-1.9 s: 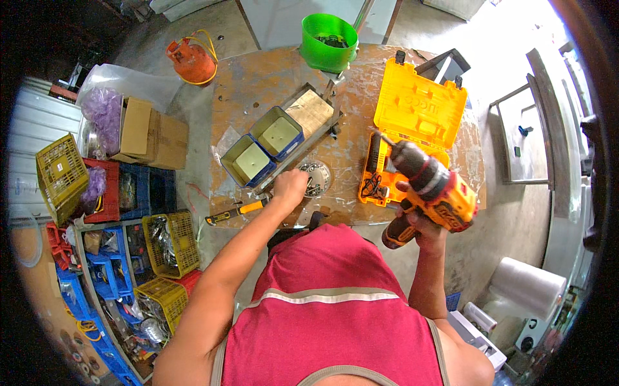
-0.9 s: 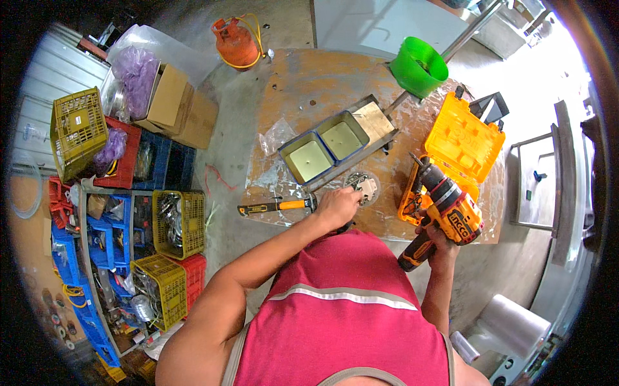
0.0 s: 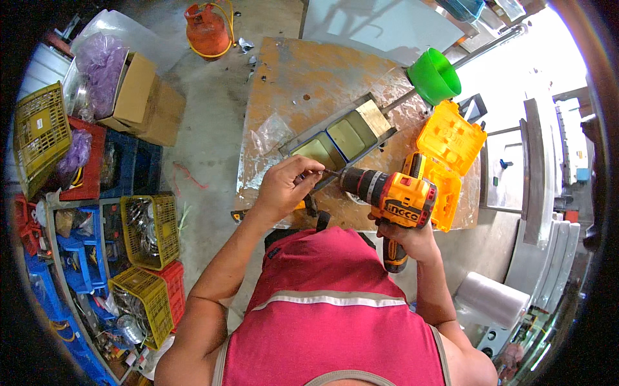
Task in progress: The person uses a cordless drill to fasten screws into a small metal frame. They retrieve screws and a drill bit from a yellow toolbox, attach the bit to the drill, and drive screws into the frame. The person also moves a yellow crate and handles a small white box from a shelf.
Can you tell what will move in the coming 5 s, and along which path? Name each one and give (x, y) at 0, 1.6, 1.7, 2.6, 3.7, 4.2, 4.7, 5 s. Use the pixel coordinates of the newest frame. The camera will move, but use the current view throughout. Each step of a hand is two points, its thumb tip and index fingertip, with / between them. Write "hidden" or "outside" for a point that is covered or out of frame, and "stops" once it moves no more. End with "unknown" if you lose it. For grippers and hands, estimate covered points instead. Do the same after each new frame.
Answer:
orange cordless drill: (397, 198) (399, 193) (399, 193) (383, 183) (351, 160) stops
small metal screw: (320, 171) (328, 166) (328, 166) (327, 158) hidden hidden hidden hidden
left hand: (319, 176)/(320, 167) (325, 168)/(330, 164) (325, 169)/(330, 165) (316, 163)/(325, 155) (306, 160)/(316, 153) (314, 200)/(274, 149) (315, 192)/(288, 152) (315, 192)/(288, 152)
right hand: (380, 228)/(381, 202) (387, 222)/(388, 191) (387, 223)/(388, 192) (374, 204)/(377, 184) (346, 184)/(350, 158) stops

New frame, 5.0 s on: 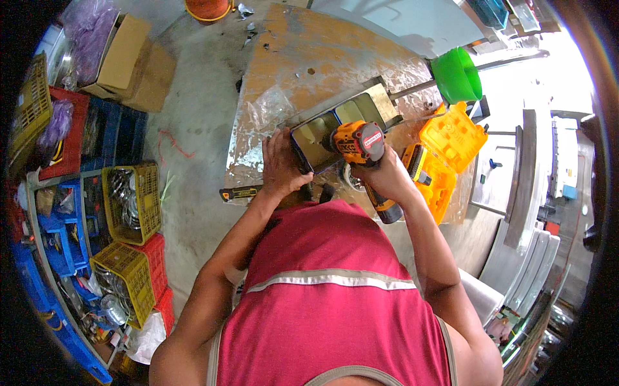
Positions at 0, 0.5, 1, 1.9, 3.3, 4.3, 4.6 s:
orange cordless drill: (360, 146) (358, 145) (357, 145) (355, 142) (353, 138) (356, 145) (347, 144)
right hand: (353, 171)/(358, 147) (350, 172)/(357, 147) (351, 169)/(355, 146) (352, 165)/(354, 147) (349, 164)/(351, 148) (349, 169)/(354, 150) (346, 167)/(343, 140)

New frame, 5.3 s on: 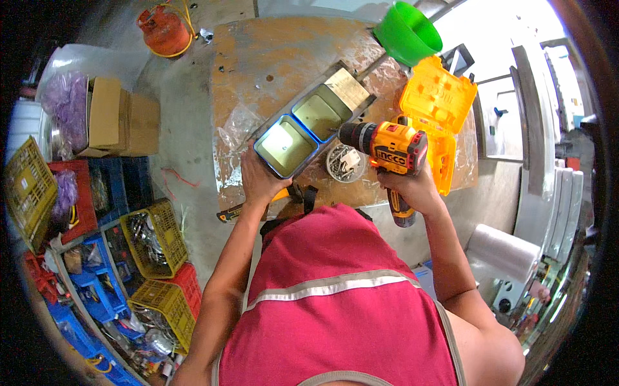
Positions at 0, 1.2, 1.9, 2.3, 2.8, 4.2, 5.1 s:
orange cordless drill: (395, 150) (422, 169) (424, 176) (419, 176) (419, 175) (413, 177) (409, 166)
blue rectangular tin can: (322, 113) (313, 117) (317, 96) (316, 102) (320, 102) (314, 112) (310, 115)
left hand: (291, 176)/(254, 140) (317, 91)/(320, 82) (293, 87)/(288, 83) (318, 77)/(320, 68) (325, 131)/(306, 78) (324, 142)/(286, 94) (316, 141)/(290, 94)
right hand: (381, 179)/(382, 151) (408, 185)/(413, 167) (410, 191)/(414, 176) (404, 192)/(408, 176) (404, 189)/(407, 176) (400, 193)/(402, 179) (397, 180)/(399, 167)

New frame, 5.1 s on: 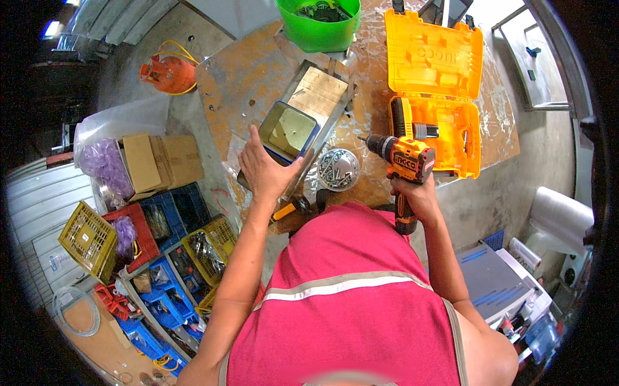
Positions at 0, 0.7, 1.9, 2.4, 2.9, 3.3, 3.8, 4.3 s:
orange cordless drill: (408, 160) (410, 160) (414, 163) (421, 174) (419, 180) (421, 181) (422, 183) (416, 179)
left hand: (298, 158)/(252, 126) (298, 159)/(252, 124) (299, 158)/(250, 131) (330, 183)/(327, 176) (340, 180)/(343, 179) (342, 177)/(343, 178) (346, 178)/(348, 175) (283, 142)/(278, 128)
right hand: (394, 181)/(396, 163) (395, 181)/(399, 162) (400, 184)/(402, 167) (406, 196)/(409, 178) (404, 202)/(406, 185) (405, 202)/(408, 185) (406, 205)/(409, 186) (400, 201)/(404, 181)

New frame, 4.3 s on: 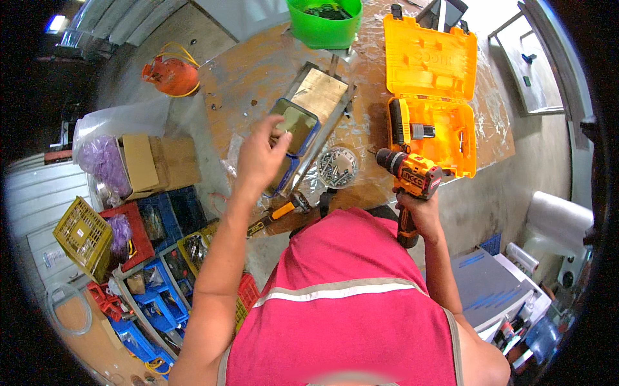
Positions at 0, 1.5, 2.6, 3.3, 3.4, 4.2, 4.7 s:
orange cordless drill: (414, 176) (398, 166) (354, 126) (324, 117) (324, 117) (316, 118) (323, 117)
small metal screw: hidden (306, 133) (293, 125) hidden hidden hidden hidden
left hand: (285, 137)/(280, 123) (295, 134)/(303, 129) (309, 161)/(262, 124) (311, 159)/(261, 127) stops
right hand: (399, 197)/(403, 178) (373, 199)/(374, 167) (348, 158)/(349, 125) (326, 144)/(329, 122) (326, 144)/(330, 121) (323, 142)/(317, 118) (327, 142)/(322, 121)

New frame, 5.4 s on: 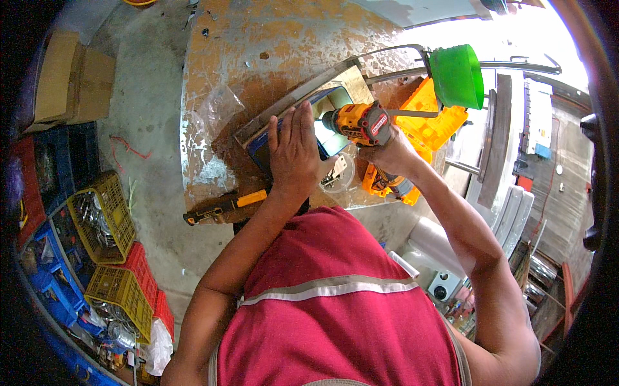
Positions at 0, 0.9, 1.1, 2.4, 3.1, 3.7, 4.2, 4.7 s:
orange cordless drill: (363, 126) (431, 189) (420, 219) (414, 172) (414, 171) (421, 174) (426, 179) (426, 179)
blue rectangular tin can: (329, 121) (331, 118) (329, 118) (315, 107) stops
left hand: (336, 158)/(306, 102) (327, 150)/(314, 98) (324, 147)/(312, 99) (283, 117)/(293, 105) (282, 107)/(290, 95) (301, 190)/(289, 182) (317, 175)/(307, 166) (317, 172)/(311, 163)
right hand: (361, 152)/(359, 129) (406, 205)/(421, 179) (397, 230)/(406, 215) (407, 177)/(402, 171) (407, 174)/(402, 171) (429, 175)/(430, 182) (345, 172)/(344, 160) (333, 163)/(331, 156)

